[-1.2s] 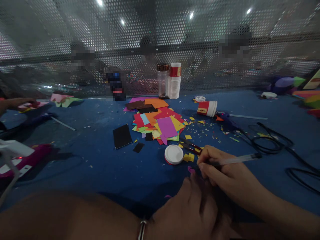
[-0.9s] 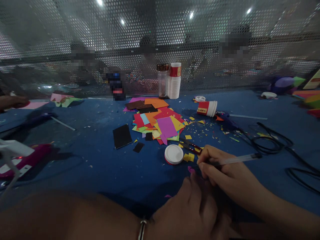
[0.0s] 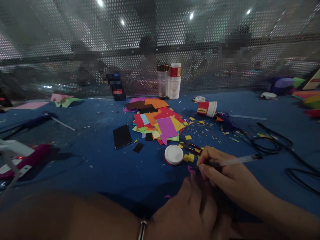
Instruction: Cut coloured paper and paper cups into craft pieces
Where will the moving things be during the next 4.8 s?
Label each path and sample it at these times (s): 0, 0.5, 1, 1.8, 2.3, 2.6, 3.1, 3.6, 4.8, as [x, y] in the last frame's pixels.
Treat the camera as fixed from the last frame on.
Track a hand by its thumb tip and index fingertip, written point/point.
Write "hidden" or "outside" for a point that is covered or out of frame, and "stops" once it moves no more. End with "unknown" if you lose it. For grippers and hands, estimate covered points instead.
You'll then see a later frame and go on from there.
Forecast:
clear pen with black grip: [233, 161] [232, 161] [232, 162] [232, 162] [232, 162] [233, 161] [234, 160] [238, 159] [217, 157]
left hand: [221, 222]/[225, 193] [223, 220]/[228, 193] [221, 222]/[227, 195] [220, 221]/[226, 195] [222, 220]/[228, 193] [221, 223]/[227, 196] [220, 221]/[226, 194] [221, 225]/[226, 199] [211, 217]/[214, 197]
right hand: [202, 164]/[201, 171] [200, 164]/[201, 171] [200, 165]/[200, 171] [199, 165]/[201, 172] [200, 165]/[200, 171] [201, 164]/[202, 171] [201, 162]/[201, 170] [203, 157]/[204, 165] [211, 140]/[197, 141]

